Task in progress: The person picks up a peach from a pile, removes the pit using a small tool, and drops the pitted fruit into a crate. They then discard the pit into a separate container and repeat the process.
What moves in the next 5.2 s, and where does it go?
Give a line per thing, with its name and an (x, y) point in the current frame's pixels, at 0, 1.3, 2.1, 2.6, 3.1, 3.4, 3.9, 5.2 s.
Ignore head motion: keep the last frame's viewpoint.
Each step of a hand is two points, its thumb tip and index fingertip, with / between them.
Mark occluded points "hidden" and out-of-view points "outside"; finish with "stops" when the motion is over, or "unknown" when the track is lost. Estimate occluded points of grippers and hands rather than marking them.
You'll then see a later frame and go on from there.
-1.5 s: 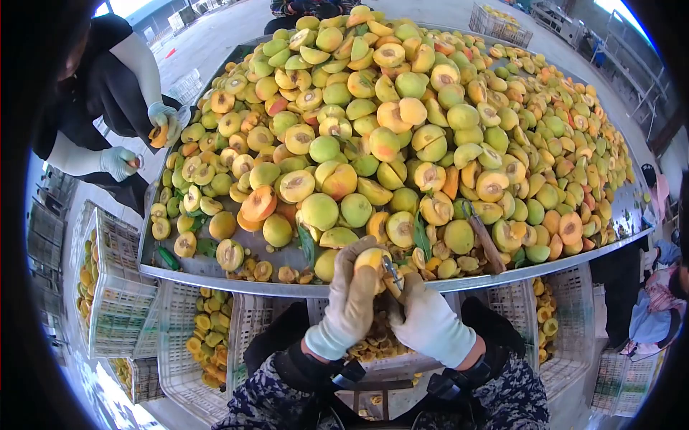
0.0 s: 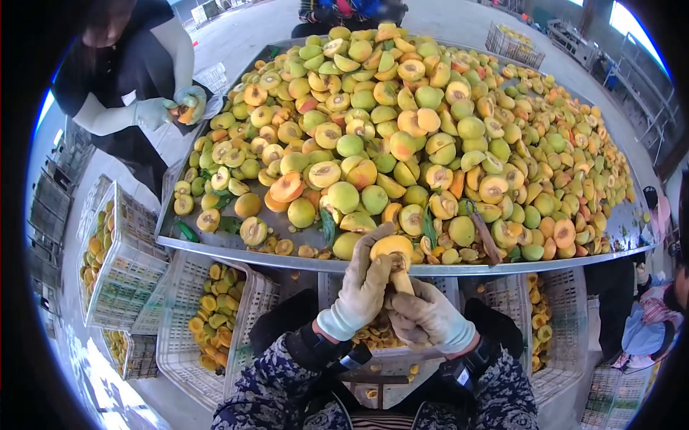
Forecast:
wooden-handled pitting tool: (402, 281) (373, 363) (389, 321) (396, 302) (406, 251) (403, 243) (387, 262) (426, 296)
yellow peach half: (391, 254) (321, 330) hidden hidden hidden hidden hidden hidden
orange peach half: (286, 187) (286, 187) (286, 187) (296, 198) (378, 242) (387, 231) (376, 248) (313, 300)
left hand: (384, 259)/(386, 230) (306, 329)/(304, 302) (252, 214)/(244, 207) (302, 203)/(283, 184) (376, 253)/(375, 217) (387, 245)/(380, 211) (375, 253)/(380, 221) (318, 304)/(311, 276)
right hand: (396, 298)/(391, 305) (361, 385)/(363, 370) (405, 362)/(413, 354) (389, 318)/(398, 307) (402, 275)/(410, 273) (403, 262)/(415, 258) (391, 280)/(405, 274) (422, 311)/(427, 310)

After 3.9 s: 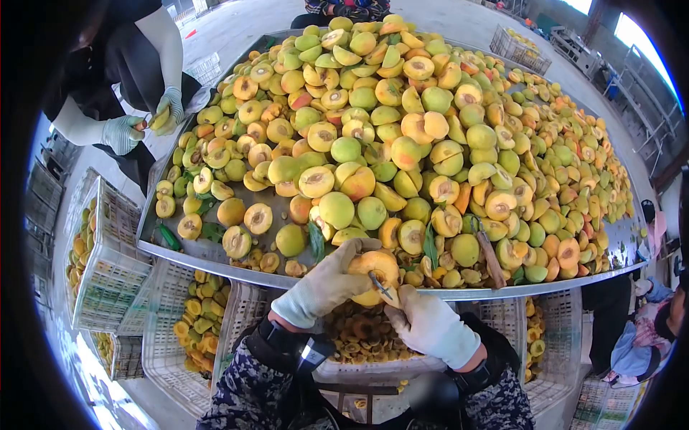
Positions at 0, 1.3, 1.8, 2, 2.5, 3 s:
wooden-handled pitting tool: (385, 290) (425, 324) (436, 351) (432, 349) (444, 281) (420, 242)
orange peach half: (374, 276) (302, 337) hidden hidden hidden hidden
yellow-green split peach: (340, 264) (340, 264) (340, 264) (340, 264) (377, 244) (356, 241)
left hand: (372, 283)/(379, 244) (307, 340)/(299, 311) (183, 319)/(159, 293) (316, 288)/(312, 253) (373, 244)/(375, 223) (350, 240)/(353, 213)
right hand: (389, 311)/(405, 304) (421, 340)/(425, 337) (435, 366)/(445, 355) (433, 366)/(443, 352) (439, 302)/(435, 300) (403, 267)/(411, 266)

